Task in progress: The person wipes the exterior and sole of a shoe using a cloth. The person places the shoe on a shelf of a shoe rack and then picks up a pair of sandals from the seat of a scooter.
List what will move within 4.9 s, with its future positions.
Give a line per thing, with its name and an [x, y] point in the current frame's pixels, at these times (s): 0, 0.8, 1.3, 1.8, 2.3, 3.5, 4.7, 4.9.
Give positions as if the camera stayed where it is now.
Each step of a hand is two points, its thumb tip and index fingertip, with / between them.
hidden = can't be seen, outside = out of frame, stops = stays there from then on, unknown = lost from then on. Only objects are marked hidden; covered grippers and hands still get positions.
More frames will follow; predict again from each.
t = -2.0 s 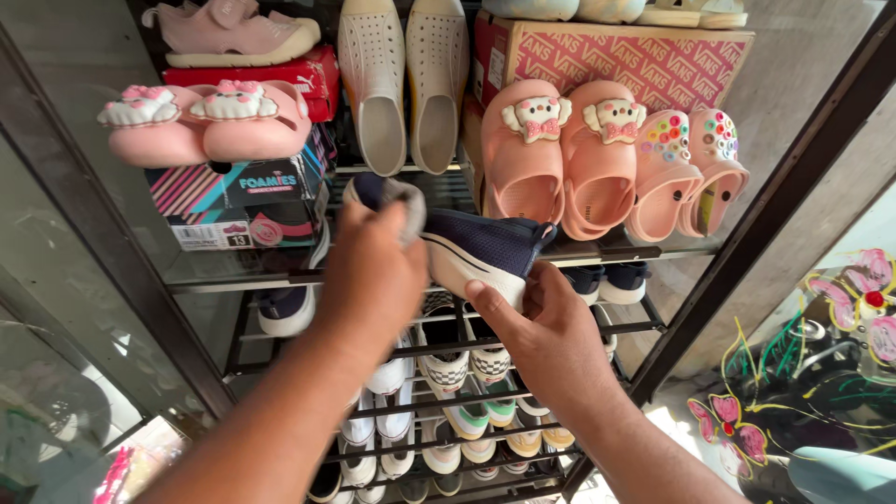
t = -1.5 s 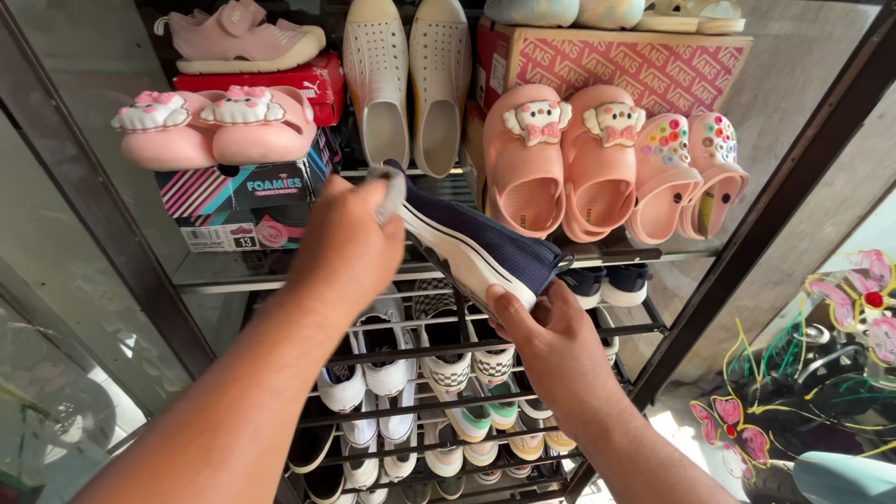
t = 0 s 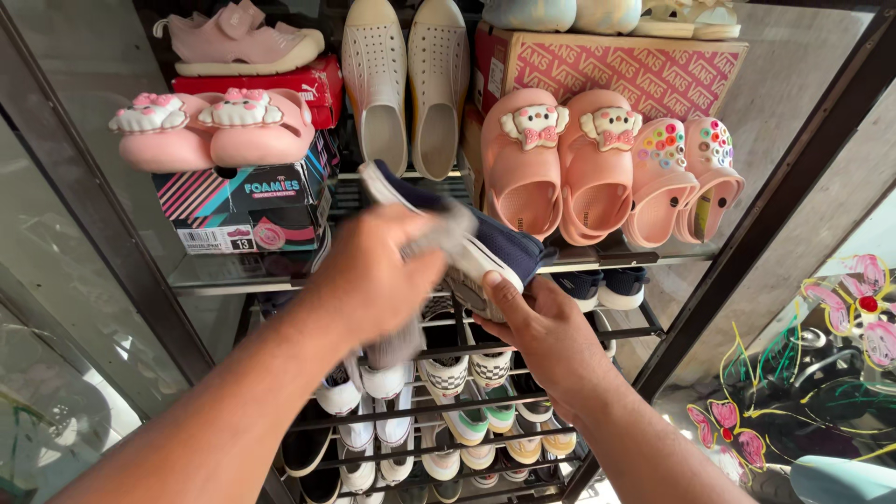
navy slip-on shoe with white sole: [469, 235] [460, 235] [458, 242] [458, 243] [464, 247] [456, 237] [436, 263] [436, 260]
gray cloth: [441, 235] [427, 226] [415, 212] [406, 238] [421, 258] [393, 206] [333, 271] [358, 244]
left hand: [446, 250]/[446, 226] [433, 254]/[437, 222] [425, 230]/[425, 200] [418, 229]/[420, 197] [436, 258]/[443, 236] [411, 205]/[404, 181] [319, 208]/[326, 214] [369, 224]/[355, 227]
right hand: [498, 275]/[483, 288] [496, 275]/[473, 282] [493, 289]/[476, 283] [489, 280]/[472, 292] [481, 287]/[469, 287] [484, 279]/[474, 282] [476, 334]/[527, 256] [475, 337]/[521, 279]

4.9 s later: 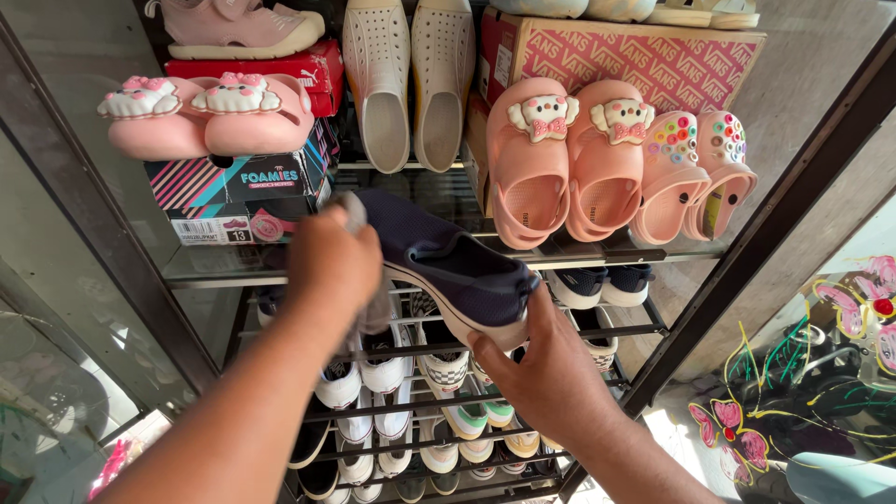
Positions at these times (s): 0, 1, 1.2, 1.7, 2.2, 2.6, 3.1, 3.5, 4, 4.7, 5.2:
navy slip-on shoe with white sole: [437, 263] [435, 309] [432, 306] [460, 300] [448, 302] [441, 302] [440, 305] [441, 305] [439, 310] [446, 310] [445, 305]
gray cloth: [357, 245] [360, 244] [355, 245] [339, 274] [351, 268] [377, 186] [389, 184] [391, 162] [391, 173] [394, 160] [402, 159]
left hand: [368, 224]/[353, 227] [367, 251]/[369, 230] [364, 253]/[352, 241] [327, 217]/[318, 210] [348, 219]/[351, 208] [388, 202]/[377, 163] [400, 198]/[395, 170] [400, 174]/[393, 155] [402, 187]/[389, 168] [405, 164]/[386, 160] [405, 165]/[392, 163]
right hand: [477, 343]/[525, 283] [392, 315]/[398, 208] [393, 330]/[399, 219] [412, 282]/[435, 186] [395, 282]/[412, 187] [403, 283]/[414, 191] [394, 279]/[414, 184] [393, 293]/[416, 195] [397, 289]/[416, 196] [407, 280]/[432, 194] [404, 281]/[426, 193]

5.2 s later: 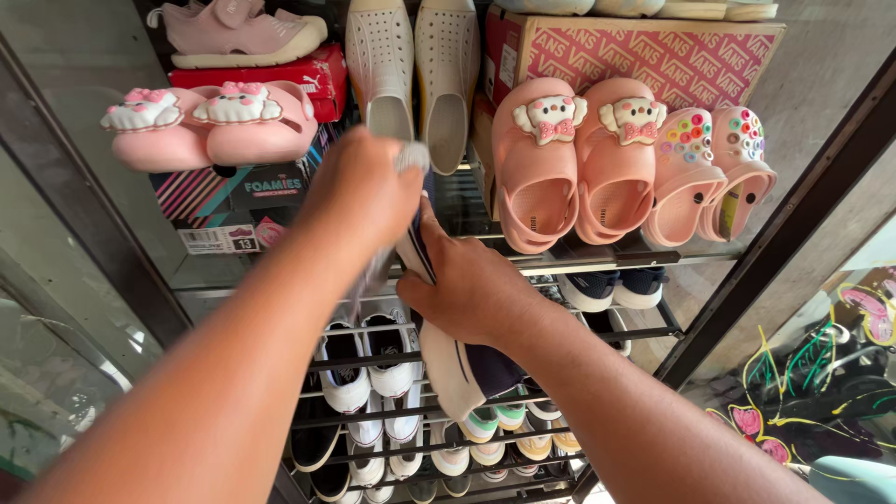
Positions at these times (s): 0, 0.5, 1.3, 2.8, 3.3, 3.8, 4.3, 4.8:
navy slip-on shoe with white sole: [455, 311] [468, 343] [461, 343] [424, 255] [397, 261] [462, 190] [452, 242] [435, 254]
gray cloth: [409, 162] [413, 199] [423, 174] [378, 304] [335, 310] [333, 203] [361, 186] [326, 288]
left hand: [412, 169]/[399, 167] [422, 212]/[414, 207] [424, 187]/[414, 179] [432, 336]/[377, 297] [364, 347]/[337, 299] [355, 242]/[335, 178] [371, 210]/[364, 168] [355, 219]/[350, 196]
right hand: [413, 287]/[434, 196] [406, 283]/[418, 222] [405, 284]/[421, 239] [377, 234]/[514, 181] [391, 235]/[471, 203] [555, 182]/[571, 174] [512, 286]/[530, 268] [508, 287]/[515, 281]

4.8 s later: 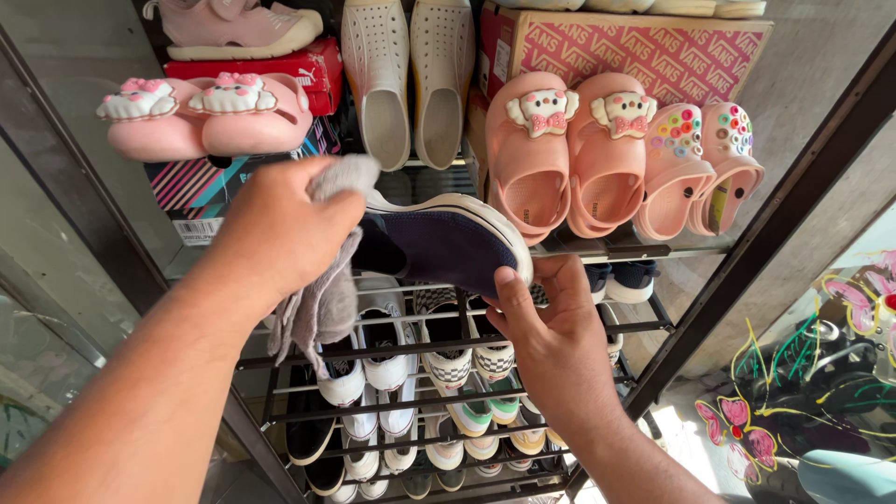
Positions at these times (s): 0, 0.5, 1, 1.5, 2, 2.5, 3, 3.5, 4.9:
navy slip-on shoe with white sole: [434, 241] [378, 218] [401, 225] [407, 238] [368, 219] [371, 221] [418, 240] [447, 246] [429, 245]
gray cloth: [325, 273] [470, 216] [497, 273] [472, 230] [483, 251] [492, 232] [475, 226] [429, 216] [367, 293]
left hand: [355, 205]/[351, 182] [481, 258]/[487, 218] [485, 297]/[503, 257] [471, 256]/[492, 226] [477, 255]/[493, 240] [488, 251]/[508, 230] [470, 235]/[491, 215] [437, 214]/[449, 187] [375, 234]/[386, 203]
right hand: [505, 274]/[513, 269] [481, 305]/[503, 248] [483, 299]/[484, 262] [483, 299]/[496, 254] [487, 289]/[497, 247] [492, 285]/[505, 231] [485, 286]/[497, 242] [492, 287]/[503, 245] [493, 289]/[516, 250]

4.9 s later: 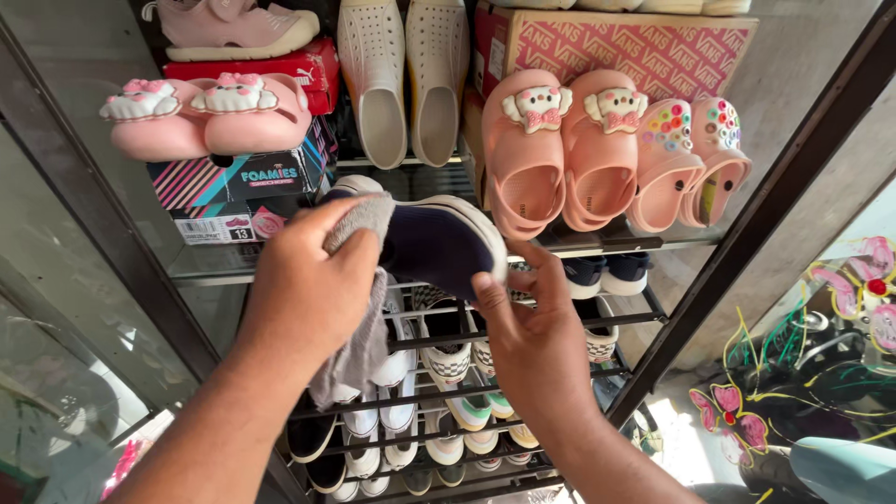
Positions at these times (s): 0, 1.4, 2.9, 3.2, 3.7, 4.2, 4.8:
navy slip-on shoe with white sole: [420, 241] [440, 266] [452, 159] [427, 172] [347, 191] [438, 212] [444, 234]
gray cloth: [360, 287] [409, 229] [413, 119] [383, 221] [454, 214] [480, 252] [373, 231]
left hand: [366, 230]/[376, 200] [409, 256]/[425, 203] [425, 178]/[438, 112] [375, 240]/[400, 201] [452, 256]/[476, 182] [463, 302]/[494, 239] [384, 260]/[415, 206]
right hand: [482, 281]/[504, 244] [420, 274]/[430, 179] [411, 224]/[439, 122] [415, 230]/[454, 137] [465, 270]/[483, 191] [513, 281]/[517, 233] [506, 271]/[504, 227]

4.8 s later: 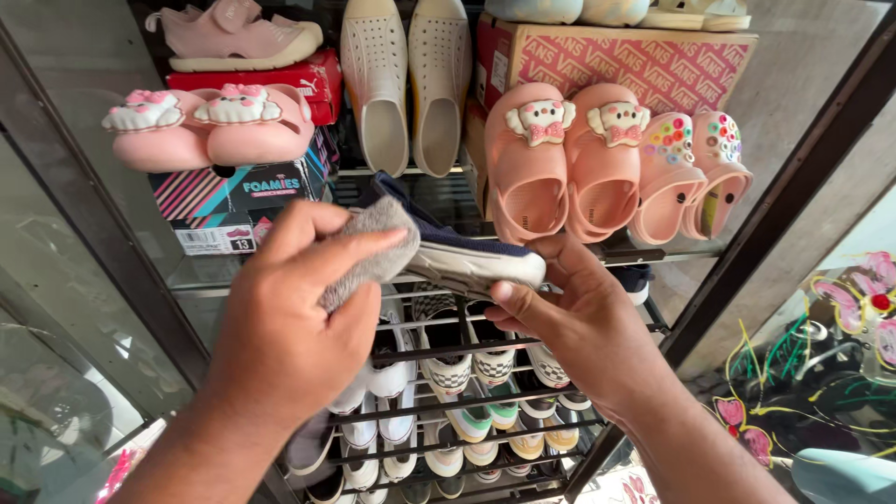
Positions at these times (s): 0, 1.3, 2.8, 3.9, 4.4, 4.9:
navy slip-on shoe with white sole: [445, 249] [424, 248] [416, 273] [428, 268] [431, 275] [431, 278]
gray cloth: [375, 249] [376, 331] [330, 292] [334, 364] [367, 322] [388, 264]
left hand: [386, 278]/[418, 225] [374, 271]/[377, 243] [324, 223]/[334, 214] [390, 286]/[406, 281] [395, 241]/[401, 231] [398, 236]/[403, 206]
right hand: [507, 287]/[505, 243] [470, 332]/[486, 294] [418, 250]/[425, 260] [422, 240]/[444, 259] [429, 245]/[438, 262] [424, 249]/[439, 268]

